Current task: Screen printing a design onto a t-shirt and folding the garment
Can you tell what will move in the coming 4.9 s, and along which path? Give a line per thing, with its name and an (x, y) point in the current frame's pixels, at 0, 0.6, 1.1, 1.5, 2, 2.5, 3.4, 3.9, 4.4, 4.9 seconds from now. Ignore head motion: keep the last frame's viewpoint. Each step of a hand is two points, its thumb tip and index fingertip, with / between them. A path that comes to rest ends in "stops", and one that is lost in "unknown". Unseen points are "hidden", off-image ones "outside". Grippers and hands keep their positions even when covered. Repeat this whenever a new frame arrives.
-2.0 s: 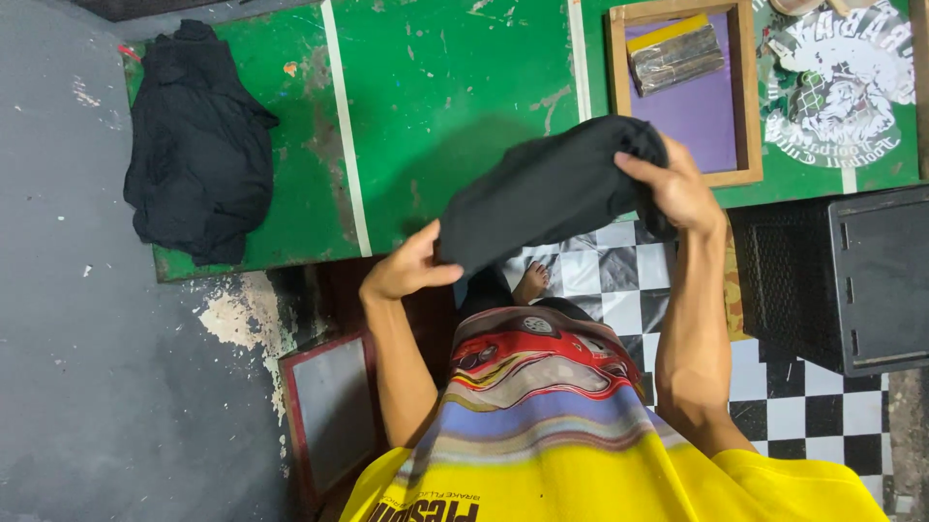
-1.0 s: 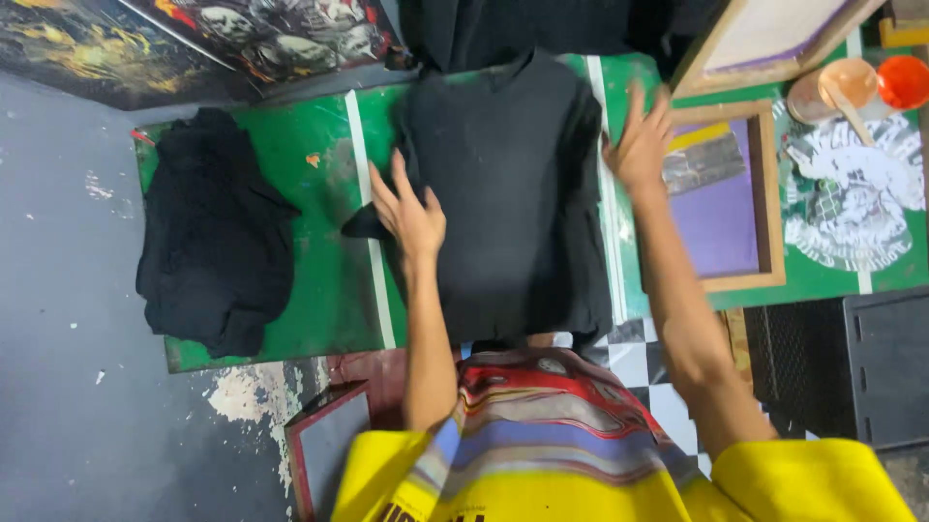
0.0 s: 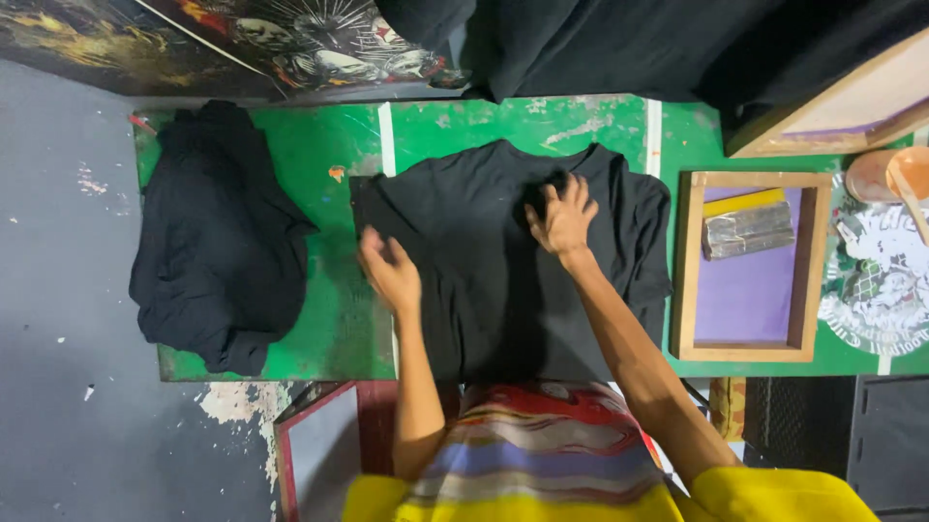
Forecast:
black t-shirt: (511, 261) (526, 259) (587, 273) (544, 267) (545, 237) (531, 235) (560, 274) (587, 273) (608, 271) (607, 264)
left hand: (393, 238)/(374, 229) (457, 322)/(448, 327) (520, 347)/(518, 347) (424, 301)/(415, 288) (472, 183)/(452, 160) (450, 326)/(437, 329) (450, 377)/(433, 375) (467, 344)/(455, 341) (493, 358)/(482, 358) (517, 361)/(508, 361)
right hand: (524, 211)/(542, 186) (466, 163)/(473, 148) (523, 119)/(543, 137) (485, 160)/(498, 131) (562, 184)/(588, 146) (453, 125)/(457, 120) (571, 122)/(578, 123) (646, 195)/(649, 195) (669, 176)/(672, 176) (686, 179)/(688, 182)

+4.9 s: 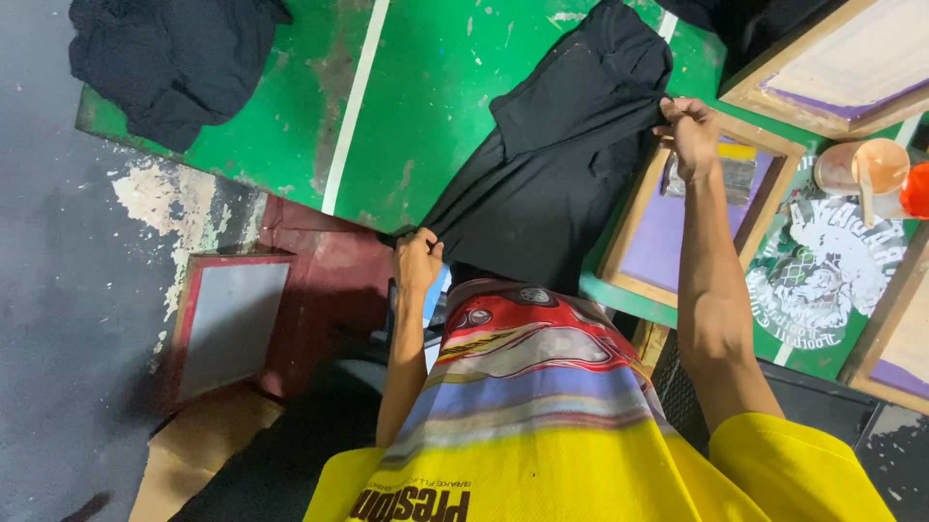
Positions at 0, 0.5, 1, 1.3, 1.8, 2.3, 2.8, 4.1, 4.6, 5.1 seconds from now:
black t-shirt: (559, 167) (562, 166) (557, 172) (544, 173) (545, 176) (564, 184) (524, 147) (506, 120) (503, 113) (500, 103)
left hand: (441, 242)/(433, 239) (416, 231)/(420, 229) (409, 241)/(390, 235) (366, 225)/(364, 210) (406, 213)/(406, 215) (433, 264)/(435, 264) (390, 246)/(382, 234) (432, 27)/(418, 18) (459, 22)/outside (396, 80)/(372, 74)
right hand: (662, 102)/(663, 108) (653, 122)/(653, 123) (655, 111)/(659, 118) (660, 110)/(663, 119) (664, 113)/(665, 121) (738, 72)/(740, 89) outside outside (545, 41)/(586, 17) (570, 138)/(601, 132)

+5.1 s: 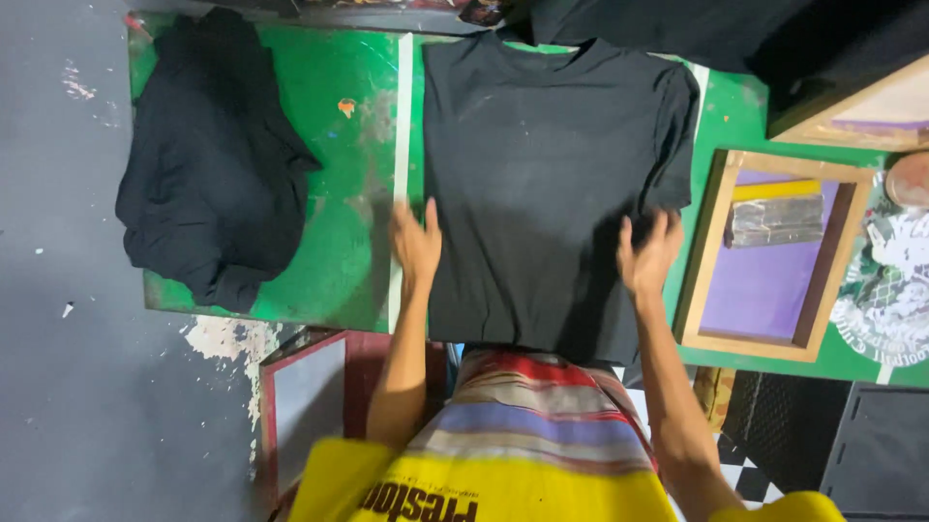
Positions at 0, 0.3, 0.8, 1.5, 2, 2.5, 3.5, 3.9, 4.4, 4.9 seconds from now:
black t-shirt: (540, 196) (541, 195) (546, 213) (553, 210) (565, 214) (559, 213) (553, 222) (546, 213) (544, 226) (551, 219)
left hand: (433, 203)/(406, 198) (440, 298)/(427, 300) (416, 307)/(411, 312) (460, 276)/(449, 277) (652, 85)/(662, 69) (647, 86)/(643, 74) (661, 85)/(665, 53) (454, 233)/(438, 221) (436, 304)/(428, 311) (454, 277)/(449, 261)
right hand: (623, 220)/(654, 208) (623, 305)/(660, 301) (647, 321)/(662, 319) (618, 334)/(630, 340) (619, 333)/(621, 336) (624, 338)/(635, 341) (625, 348)/(623, 347) (617, 345)/(620, 337) (626, 336)/(625, 331) (626, 297)/(648, 293)

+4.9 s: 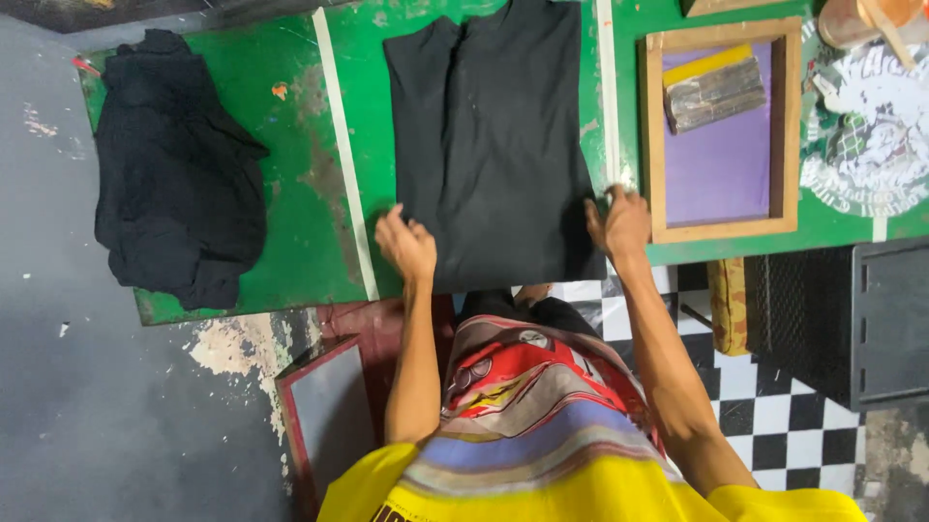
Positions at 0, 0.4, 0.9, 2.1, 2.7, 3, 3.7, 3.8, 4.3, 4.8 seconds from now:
small wooden screen frame with purple mesh: (721, 130) (721, 130) (721, 130) (721, 130) (721, 130) (721, 130) (721, 130) (721, 130) (712, 133) (702, 142)
left hand: (412, 223)/(401, 206) (449, 84)/(442, 58) (431, 56)/(414, 29) (402, 270)/(394, 265) (432, 246)/(420, 226) (446, 218)/(440, 205) (707, 163)/(707, 155) (720, 157)/(717, 148) (668, 140)/(653, 108) (650, 157)/(625, 144)
right hand: (585, 207)/(607, 198) (509, 88)/(527, 60) (503, 57)/(523, 24) (590, 239)/(594, 241) (563, 223)/(587, 197) (579, 207)/(603, 186) (789, 156)/(798, 151) (795, 154)/(804, 148) (763, 161)/(778, 143) (754, 164)/(780, 144)

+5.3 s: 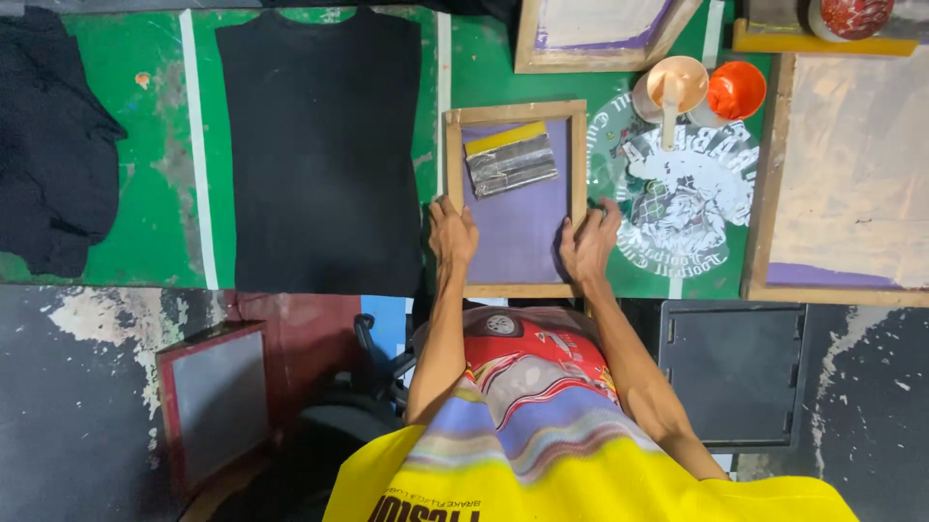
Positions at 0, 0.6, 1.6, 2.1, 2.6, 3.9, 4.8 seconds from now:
small wooden screen frame with purple mesh: (515, 199) (344, 175) (327, 165) (315, 163) stops
metal squeegee with yellow blade: (509, 158) (339, 136) (327, 128) (320, 126) (314, 119) (305, 231) (311, 246)
left hand: (466, 206)/(448, 197) (302, 182)/(286, 172) (286, 173)/(272, 162) (282, 180)/(254, 151) (320, 160)/(331, 113) (315, 242)/(320, 212) (326, 265)/(323, 223)
right hand: (568, 218)/(587, 213) (396, 199)/(413, 189) (370, 189)/(388, 182) (361, 181)/(375, 162) stops

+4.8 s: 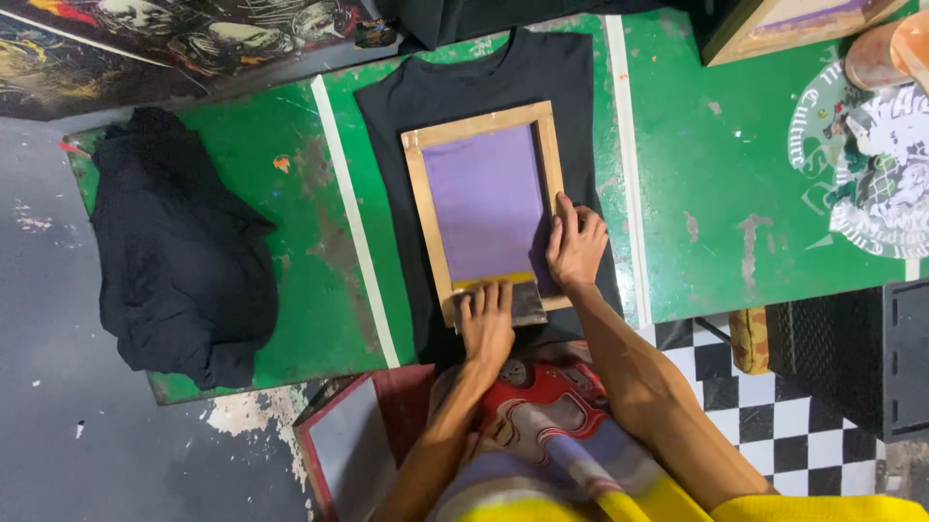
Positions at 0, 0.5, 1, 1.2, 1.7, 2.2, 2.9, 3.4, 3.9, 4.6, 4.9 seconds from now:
metal squeegee with yellow blade: (498, 302) (474, 160) (498, 304) (493, 262) (475, 175) (490, 243) (496, 293) (479, 161) stops
left hand: (508, 316)/(505, 274) (478, 190)/(484, 142) (500, 316)/(506, 278) (496, 273)/(502, 232) (478, 202)/(482, 159) (491, 258)/(496, 219) (502, 312)/(504, 270) (480, 189)/(489, 147) (502, 268)/(480, 236) (486, 314)/(485, 294) (483, 312)/(486, 293)
right hand: (558, 219)/(561, 193) (558, 217)/(561, 192) (556, 218)/(560, 192) (557, 218)/(560, 192) (558, 218)/(561, 192) (557, 219)/(560, 193) (558, 219)/(561, 194) (557, 221)/(561, 195) (557, 220)/(560, 194) (548, 328)/(556, 276) (561, 306)/(557, 287)

